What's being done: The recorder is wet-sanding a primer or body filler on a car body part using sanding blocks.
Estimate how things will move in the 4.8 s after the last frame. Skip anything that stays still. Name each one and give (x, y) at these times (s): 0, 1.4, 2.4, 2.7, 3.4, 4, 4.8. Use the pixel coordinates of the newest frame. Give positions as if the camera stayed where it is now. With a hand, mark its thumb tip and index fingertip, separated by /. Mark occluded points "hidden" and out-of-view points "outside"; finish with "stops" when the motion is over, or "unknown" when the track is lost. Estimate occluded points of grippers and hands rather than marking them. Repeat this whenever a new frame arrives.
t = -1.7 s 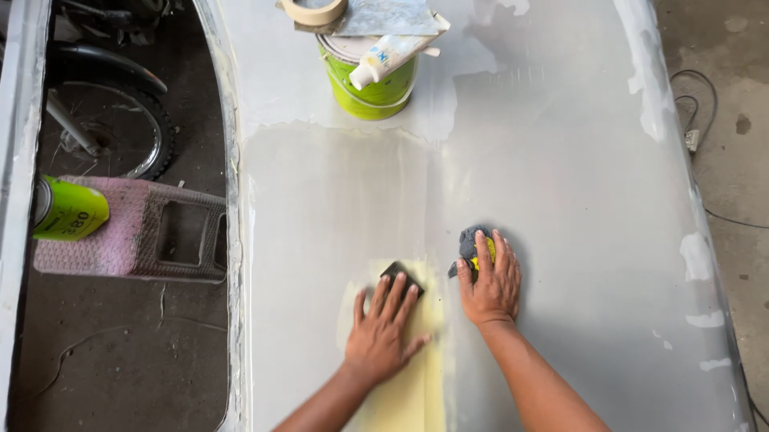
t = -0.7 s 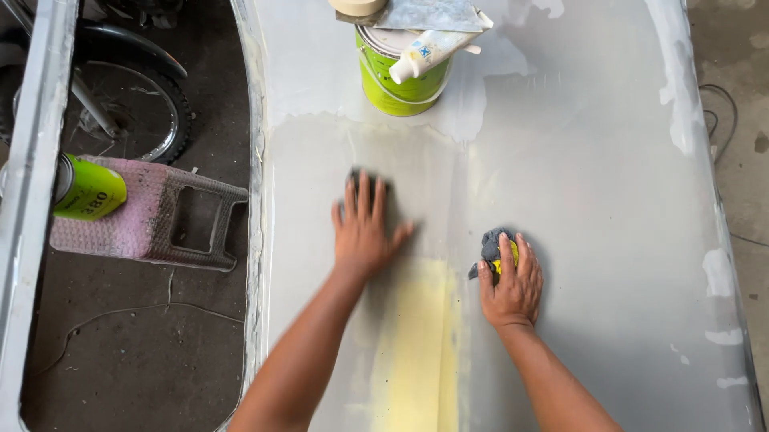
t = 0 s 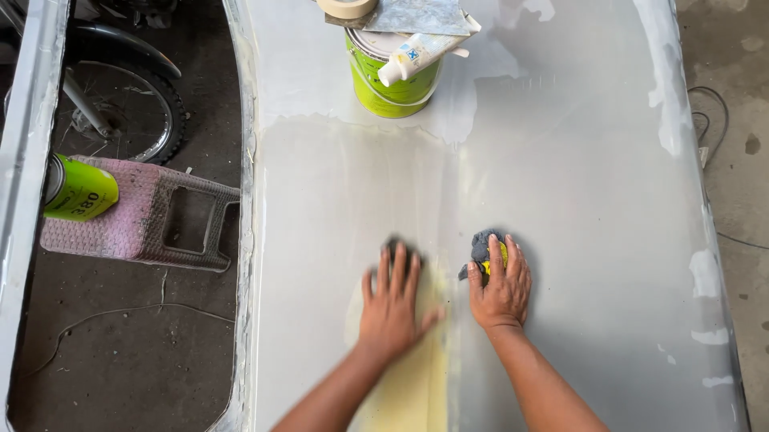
black sanding block: (401, 256) (370, 263) (316, 245) (307, 232) (274, 211) (308, 330) (302, 308)
gray and yellow sponge: (489, 252) (491, 250) (494, 253) (494, 256) (493, 255) (447, 183) (412, 158)
left hand: (444, 311)/(414, 256) (405, 312)/(382, 263) (361, 287)/(327, 240) (349, 268)/(317, 224) (319, 234)/(284, 201) (343, 377)/(318, 331) (336, 355)/(312, 308)
right hand: (471, 266)/(494, 237) (473, 265)/(496, 236) (476, 266)/(499, 235) (477, 268)/(501, 238) (479, 267)/(503, 236) (428, 189)/(455, 163) (390, 164)/(402, 130)

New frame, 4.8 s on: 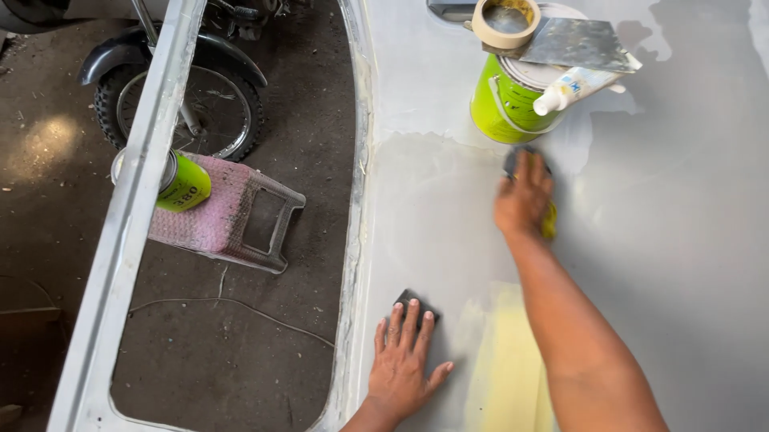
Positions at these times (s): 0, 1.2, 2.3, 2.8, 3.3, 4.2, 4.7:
black sanding block: (415, 311) (412, 337) (483, 233) (486, 247) (483, 275) (519, 271) (531, 236)
gray and yellow sponge: (529, 178) (479, 274) (600, 309) (602, 304) (600, 300) stops
left hand: (449, 363)/(425, 313) (439, 391)/(421, 339) (521, 280)/(496, 232) (524, 293)/(497, 244) (524, 324)/(494, 276) (559, 323)/(529, 272) (570, 282)/(542, 235)
right hand: (502, 180)/(523, 150) (475, 288)/(480, 260) (568, 320)/(602, 291) (568, 315)/(604, 287) stops

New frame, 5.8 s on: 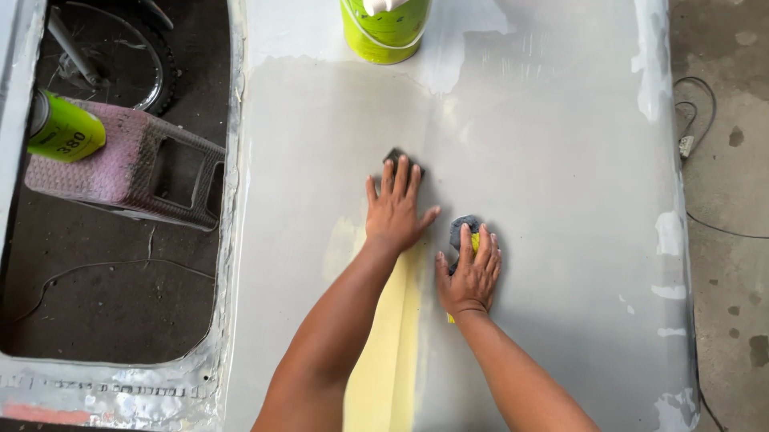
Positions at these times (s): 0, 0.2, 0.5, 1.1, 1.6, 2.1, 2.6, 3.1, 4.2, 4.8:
black sanding block: (402, 167) (388, 249) (392, 157) (366, 165) (345, 207) (337, 270) (323, 309) (309, 274) (261, 214) (262, 225)
gray and yellow sponge: (469, 239) (467, 239) (471, 244) (472, 244) (473, 245) (474, 243) (473, 244) (473, 245) (402, 231) (399, 230)
left hand: (437, 209)/(414, 165) (422, 293)/(400, 245) (427, 200)/(405, 156) (402, 205)/(378, 163) (379, 250)/(355, 203) (370, 321)/(349, 269) (361, 348)/(337, 297) (350, 326)/(319, 273) (300, 256)/(273, 210) (299, 271)/(273, 223)
right hand: (440, 257)/(466, 226) (439, 257)/(467, 226) (443, 259)/(471, 227) (445, 260)/(473, 230) (446, 260)/(474, 230) (448, 258)/(474, 230) (447, 260)/(473, 231) (445, 262)/(471, 233) (370, 244)/(399, 217) (370, 245)/(398, 218)

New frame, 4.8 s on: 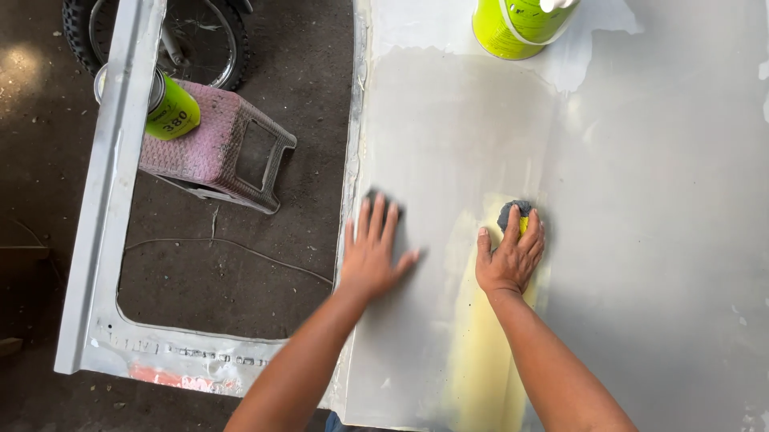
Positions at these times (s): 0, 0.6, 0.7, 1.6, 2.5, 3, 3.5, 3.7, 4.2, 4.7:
black sanding block: (382, 205) (387, 207) (385, 272) (407, 203) (418, 242) (396, 185) (399, 175) (412, 245) (452, 194) (468, 185)
gray and yellow sponge: (518, 220) (516, 218) (517, 217) (517, 220) (519, 219) (522, 222) (519, 221) (518, 221) (522, 225) (522, 242)
left hand: (418, 253)/(392, 204) (426, 252)/(399, 204) (422, 328)/(396, 275) (439, 247)/(418, 201) (449, 294)/(429, 243) (433, 225)/(407, 180) (438, 207)/(409, 169) (448, 297)/(422, 245) (482, 235)/(463, 191) (495, 226)/(480, 183)
right hand: (482, 232)/(517, 207) (483, 231)/(518, 206) (483, 229)/(517, 204) (483, 232)/(517, 207) (484, 232)/(516, 207) (485, 234)/(519, 209) (484, 236)/(518, 210) (485, 235)/(518, 210) (497, 238)/(518, 213) (514, 258)/(517, 231)

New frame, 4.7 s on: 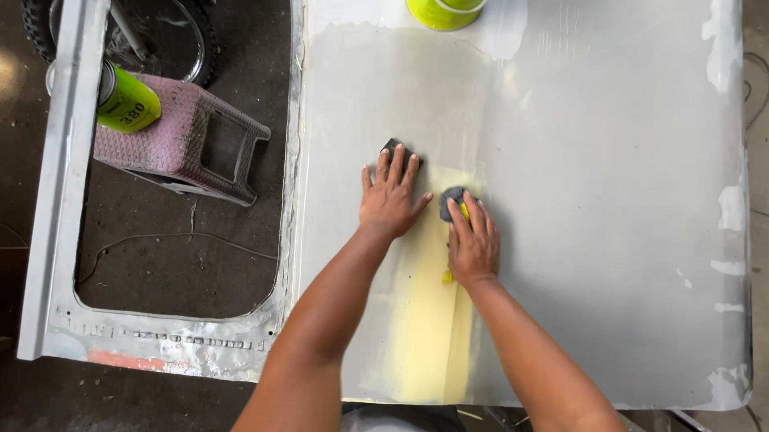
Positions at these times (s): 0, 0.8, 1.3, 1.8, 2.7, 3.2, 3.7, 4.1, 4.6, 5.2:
black sanding block: (400, 157) (395, 195) (399, 161) (391, 187) (387, 272) (401, 185) (360, 246) (338, 271) (335, 293) (336, 302)
gray and yellow sponge: (457, 210) (459, 212) (462, 215) (463, 217) (461, 216) (461, 218) (411, 68) (329, 217) (352, 186) (398, 210)
left hand: (429, 196)/(413, 155) (428, 243)/(407, 196) (438, 206)/(414, 163) (421, 231)/(403, 185) (417, 331)/(398, 278) (432, 231)/(415, 186) (383, 288)/(367, 249) (358, 319)/(349, 278) (356, 340)/(345, 298) (367, 345)/(345, 305)
right hand: (451, 226)/(450, 199) (451, 233)/(458, 205) (451, 236)/(460, 206) (450, 237)/(461, 207) (449, 237)/(459, 207) (453, 237)/(458, 209) (387, 88)/(403, 50) (335, 236)/(320, 218) (338, 198)/(344, 182) (379, 221)/(392, 202)

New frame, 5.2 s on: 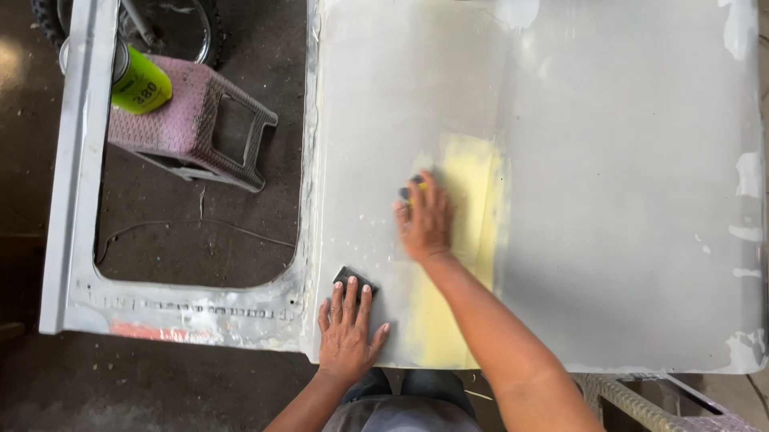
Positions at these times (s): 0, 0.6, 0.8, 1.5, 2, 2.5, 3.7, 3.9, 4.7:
black sanding block: (354, 284) (405, 185) (399, 265) (405, 309) (405, 312) (401, 269) (376, 339) (359, 284) (340, 281)
gray and yellow sponge: (417, 192) (501, 233) (499, 232) (503, 253) (503, 250) (505, 254) (487, 262) stops
left hand: (386, 327)/(364, 288) (441, 229)/(417, 187) (434, 312)/(410, 264) (439, 357)/(416, 311) (439, 366)/(417, 317) (438, 313)/(413, 267) (417, 382)/(388, 338) (401, 320)/(371, 278) (383, 317)/(352, 276)
right hand: (398, 203)/(410, 185) (490, 249)/(496, 224) (488, 248)/(494, 223) (481, 269)/(498, 241) (483, 266)/(500, 239) (484, 268)/(502, 242) (457, 275)/(485, 246) stops

